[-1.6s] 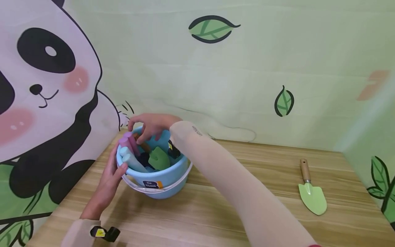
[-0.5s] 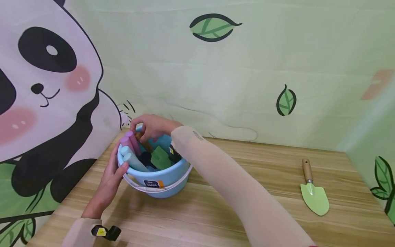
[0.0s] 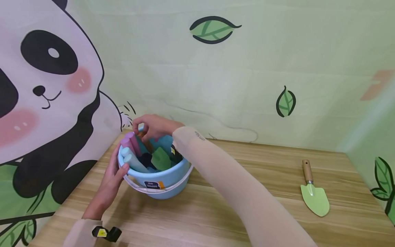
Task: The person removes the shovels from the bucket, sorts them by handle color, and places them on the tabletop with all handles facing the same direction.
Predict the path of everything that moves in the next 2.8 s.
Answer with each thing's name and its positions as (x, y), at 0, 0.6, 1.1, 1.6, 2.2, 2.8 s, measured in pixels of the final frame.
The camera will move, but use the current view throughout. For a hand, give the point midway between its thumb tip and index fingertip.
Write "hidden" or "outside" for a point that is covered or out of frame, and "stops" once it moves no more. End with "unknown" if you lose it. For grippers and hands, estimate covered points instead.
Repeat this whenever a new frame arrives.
green trowel with wooden handle: (156, 153) (153, 149) (152, 143) (155, 141) (157, 134) (160, 120)
right hand: (141, 137) (143, 129) (146, 122) (149, 120) (153, 112) (157, 95)

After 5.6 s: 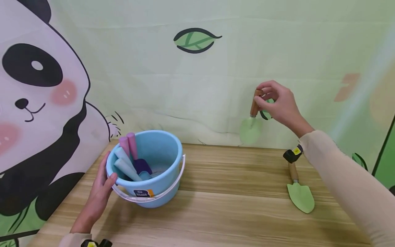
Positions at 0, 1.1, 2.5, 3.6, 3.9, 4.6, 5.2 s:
green trowel with wooden handle: (252, 121) (266, 138) (278, 175) (278, 184) stops
right hand: (249, 96) (259, 113) (264, 147) (262, 156) stops

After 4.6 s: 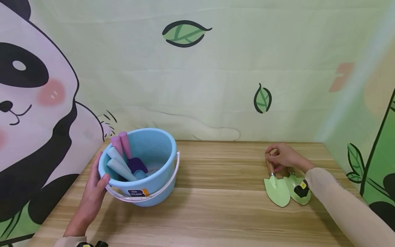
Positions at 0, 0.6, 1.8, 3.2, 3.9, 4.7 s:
right hand: (258, 153) (258, 153) (259, 144) (241, 128) (221, 120) (194, 117)

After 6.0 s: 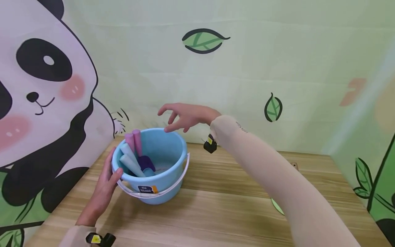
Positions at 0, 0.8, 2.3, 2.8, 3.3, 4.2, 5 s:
purple shovel with pink handle: (141, 156) (141, 156) (141, 156) (141, 155) (141, 155) (143, 155) (150, 149)
right hand: (163, 124) (145, 130) (136, 134) (132, 141) (137, 136) (138, 135) (146, 130)

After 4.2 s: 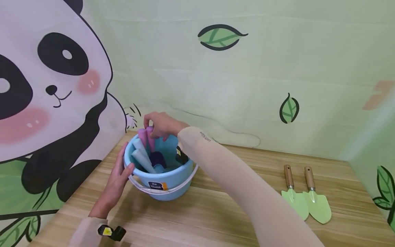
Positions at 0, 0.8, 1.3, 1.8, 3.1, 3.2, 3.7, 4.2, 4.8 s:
purple shovel with pink handle: (154, 152) (161, 146) (165, 142) (166, 136) (176, 114) (178, 112) (198, 106) (219, 108) (241, 122)
right hand: (150, 132) (158, 126) (162, 122) (163, 116) (178, 84) (181, 82) (201, 75) (222, 79) (242, 94)

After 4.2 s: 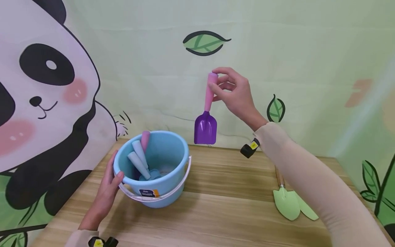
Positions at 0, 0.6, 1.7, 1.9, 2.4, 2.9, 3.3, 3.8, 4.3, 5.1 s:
purple shovel with pink handle: (207, 112) (230, 124) (251, 147) (251, 152) (254, 164) (253, 174) (253, 177) (252, 182) stops
right hand: (207, 83) (229, 97) (248, 120) (247, 125) (249, 137) (247, 146) (247, 149) (245, 154) (244, 156) (244, 159)

